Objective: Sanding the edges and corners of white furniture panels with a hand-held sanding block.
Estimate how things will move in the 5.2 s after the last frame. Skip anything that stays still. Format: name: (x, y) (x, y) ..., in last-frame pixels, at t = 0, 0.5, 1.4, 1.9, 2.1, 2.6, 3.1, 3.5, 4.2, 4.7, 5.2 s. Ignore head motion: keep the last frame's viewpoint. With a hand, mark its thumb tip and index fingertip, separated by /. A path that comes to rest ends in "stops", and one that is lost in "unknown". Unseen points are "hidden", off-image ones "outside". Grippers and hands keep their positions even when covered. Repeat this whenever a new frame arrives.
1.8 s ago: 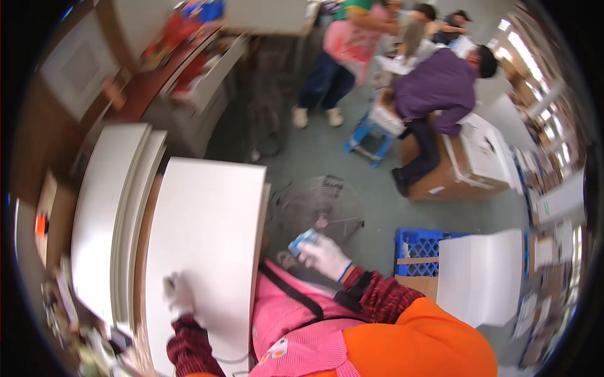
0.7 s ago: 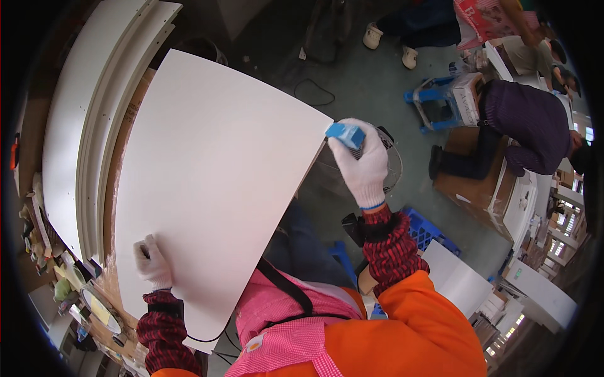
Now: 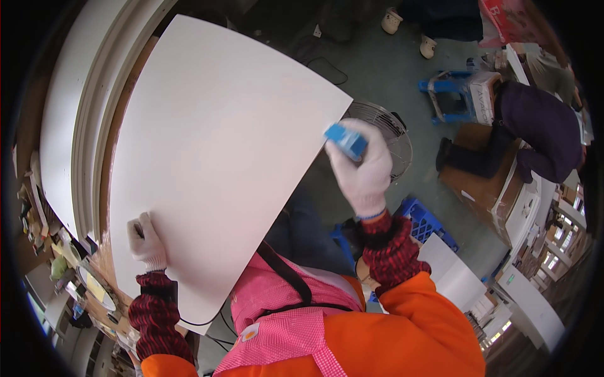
blue sanding block: (346, 140) (341, 151) (286, 241) (331, 195) (330, 148) (251, 276) (317, 162) (341, 106) (261, 237) (309, 166) (266, 235)
left hand: (143, 214)/(147, 228) (144, 210)/(148, 222) (144, 206)/(147, 218) (146, 203)/(148, 216) (146, 204)/(149, 216) (149, 202)/(150, 212) (147, 207)/(148, 221) (149, 206)/(149, 217) (150, 198)/(150, 199) (149, 197)/(148, 200) (150, 202)/(149, 207)
right hand: (332, 143)/(346, 127) (324, 155)/(339, 139) (278, 242)/(285, 230) (317, 201)/(338, 175) (325, 156)/(341, 122) (258, 283)/(252, 265) (314, 171)/(324, 160) (333, 114)/(347, 92) (259, 241)/(266, 228) (299, 175)/(318, 161) (267, 240)/(270, 225)

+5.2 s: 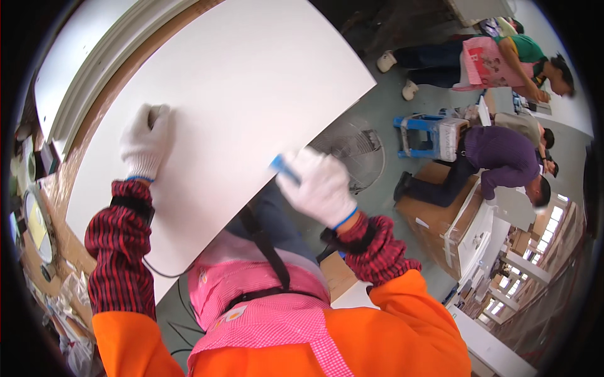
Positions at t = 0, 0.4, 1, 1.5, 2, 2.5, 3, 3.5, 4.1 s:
blue sanding block: (284, 169) (385, 78) (375, 109) (352, 119) (248, 230) (239, 224) (398, 9) outside (243, 12)
left hand: (164, 109)/(157, 118) (162, 109)/(151, 127) (160, 110)/(153, 123) (164, 108)/(157, 119) (166, 105)/(157, 115) (166, 103)/(161, 110) (150, 122)/(144, 136) (146, 125)/(145, 135) (167, 108)/(164, 119)
right hand: (283, 174)/(290, 160) (384, 75)/(391, 73) (379, 103)/(371, 104) (356, 113)/(348, 118) (249, 232)/(246, 222) (235, 210)/(215, 213) (405, 5)/(390, 2) outside (242, 2)/(228, 11)

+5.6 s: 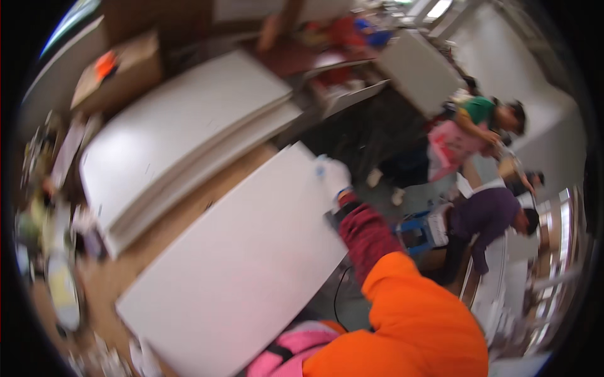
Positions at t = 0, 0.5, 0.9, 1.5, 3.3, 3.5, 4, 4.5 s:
blue sanding block: (320, 168) (301, 204) (300, 187) (340, 99) (358, 261) (362, 259) (291, 282) (289, 289)
white furniture panel: (241, 269) (253, 260) (264, 249) (216, 153) (260, 273) stops
left hand: (142, 337)/(136, 335) (135, 307)/(141, 308) (151, 289)/(158, 291) (158, 293)/(165, 293) (156, 330)/(162, 327) (156, 332)/(161, 329) (149, 336)/(153, 333) (151, 309)/(159, 303)
right hand: (321, 163)/(320, 166) (302, 195)/(301, 210) (304, 178)/(294, 185) (355, 99)/(345, 91) (366, 259)/(359, 256) (370, 257)/(363, 256) (299, 281)/(285, 282) (297, 287)/(282, 289)

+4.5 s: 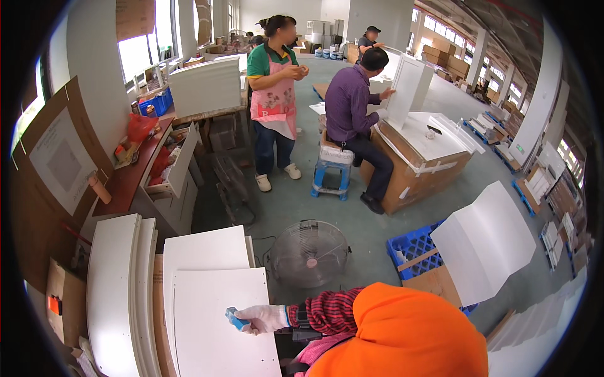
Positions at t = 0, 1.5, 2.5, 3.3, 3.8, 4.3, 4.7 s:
blue sanding block: (237, 319) (230, 338) (231, 341) (230, 341) (240, 369) (268, 246) (255, 299)
right hand: (237, 313)/(236, 322) (231, 338)/(228, 340) (232, 342)/(227, 344) (230, 342)/(227, 344) (241, 368)/(232, 371) (271, 253)/(260, 254) (261, 293)/(250, 300)

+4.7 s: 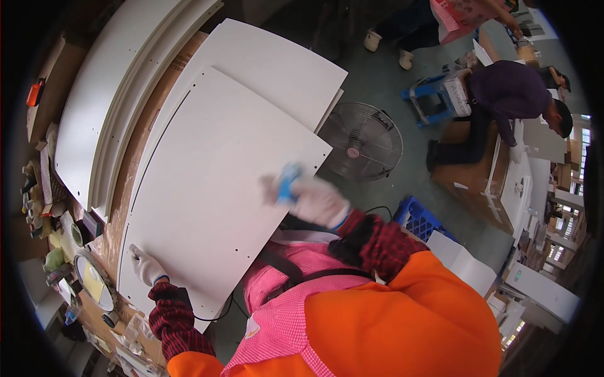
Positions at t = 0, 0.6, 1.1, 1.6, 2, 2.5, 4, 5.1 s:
blue sanding block: (288, 183) (180, 139) (158, 246) (146, 297) (160, 326) (160, 324) (159, 323) (158, 239)
small metal scraper blade: (134, 254) (146, 260) (160, 255) (144, 297) (118, 272) (123, 272) (199, 91) (186, 112)
left hand: (134, 245)/(135, 248) (142, 250)/(152, 254) (161, 245)/(157, 241) (152, 300)/(132, 295) (150, 320)/(155, 317) (155, 320)/(159, 318) (152, 319)/(157, 315) (150, 224)/(166, 228)
right hand: (301, 185)/(278, 176) (182, 133)/(178, 141) (171, 257)/(164, 233) (138, 300)/(138, 298) (116, 271)/(115, 267) (123, 271)/(121, 267) (194, 114)/(190, 101) (198, 103)/(203, 96)

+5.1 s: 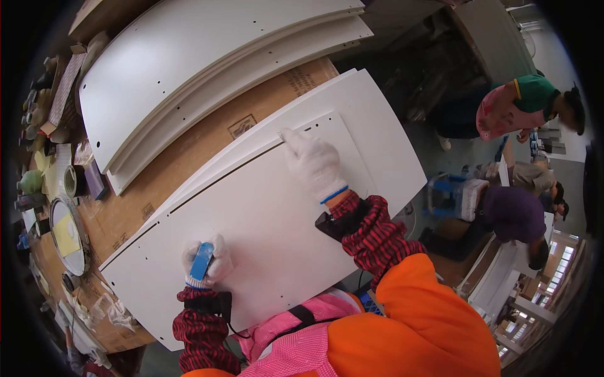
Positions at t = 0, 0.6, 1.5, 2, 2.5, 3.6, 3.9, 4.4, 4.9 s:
blue sanding block: (201, 261) (197, 260) (189, 254) (188, 253) (211, 251) (149, 309) (154, 310) (164, 311) (130, 350)
small metal scraper blade: (282, 135) (326, 119) (383, 252) (385, 236) (330, 273) (396, 221) (397, 243) (241, 319) (257, 312)
left hand: (194, 240)/(215, 253) (189, 241)/(210, 255) (190, 238)/(198, 246) (190, 235)/(200, 243) (213, 232)/(228, 244) (149, 295)/(155, 303) (153, 297)/(161, 304) (160, 301)/(176, 309) (125, 340)/(138, 347)
right hand: (303, 136)/(308, 130) (340, 126)/(333, 117) (390, 262)/(384, 257) (390, 246)/(390, 235) (332, 282)/(331, 273) (397, 233)/(400, 225) (393, 250)/(399, 244) (242, 321)/(244, 322) (260, 317)/(260, 310)

